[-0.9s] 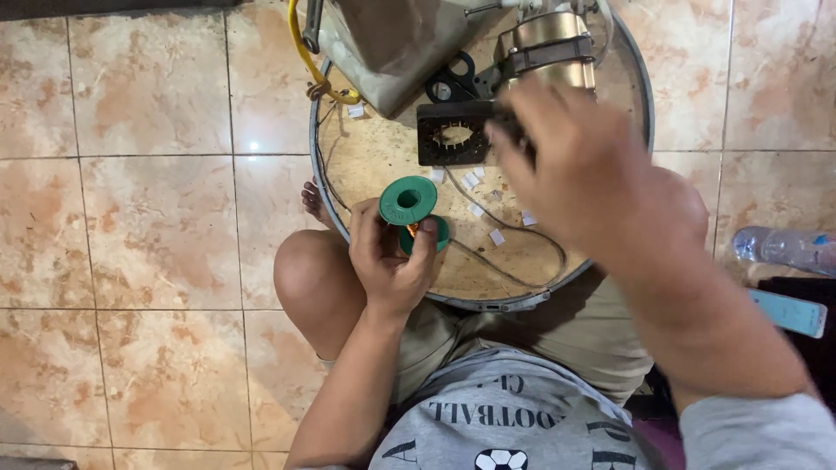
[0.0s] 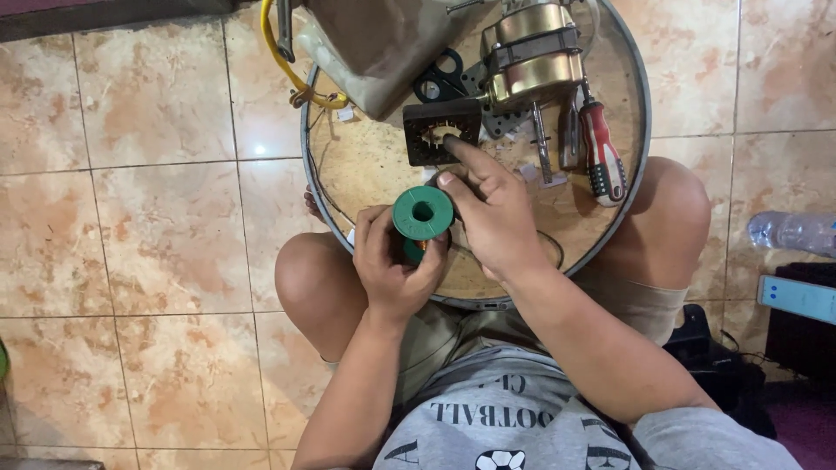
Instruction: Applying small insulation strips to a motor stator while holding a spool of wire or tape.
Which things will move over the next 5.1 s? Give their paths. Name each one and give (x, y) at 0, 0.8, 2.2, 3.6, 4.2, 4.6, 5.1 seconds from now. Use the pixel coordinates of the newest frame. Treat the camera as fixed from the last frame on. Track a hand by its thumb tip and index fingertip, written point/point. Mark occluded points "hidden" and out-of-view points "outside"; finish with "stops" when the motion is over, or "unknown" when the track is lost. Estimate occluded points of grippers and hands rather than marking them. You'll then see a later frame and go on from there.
green spool of copper wire: (422, 223) (420, 220) (420, 247) (408, 239) (401, 240) stops
left hand: (442, 230)/(411, 208) (439, 229)/(406, 205) (434, 259)/(420, 228) (424, 252)/(398, 220) (417, 249)/(392, 222) (411, 254)/(385, 226) (410, 252)/(386, 225)
right hand: (444, 180)/(447, 141) (439, 173)/(448, 140) (476, 173)/(473, 154) (448, 120)/(449, 103) (388, 122)/(393, 118) (354, 161)/(344, 146) (355, 147)/(361, 144)

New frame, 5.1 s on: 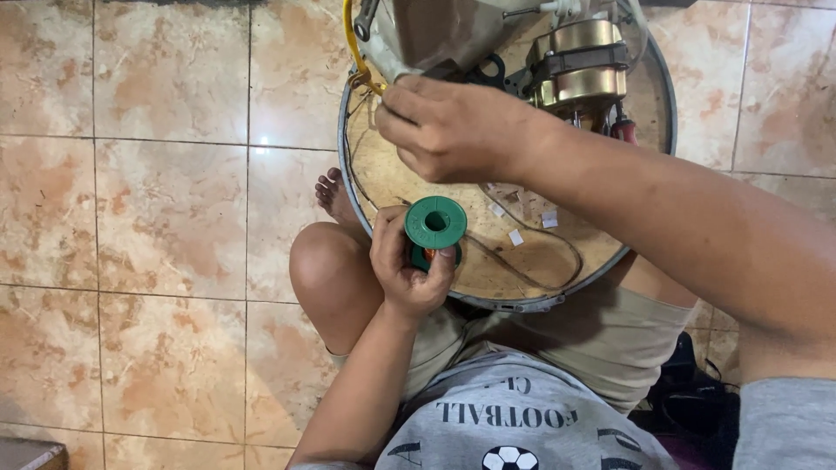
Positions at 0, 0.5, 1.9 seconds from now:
dark square motor stator: hidden (427, 88) (425, 105)
right hand: (411, 133)/(416, 130) (404, 139)/(395, 129) (460, 130)/(450, 108)

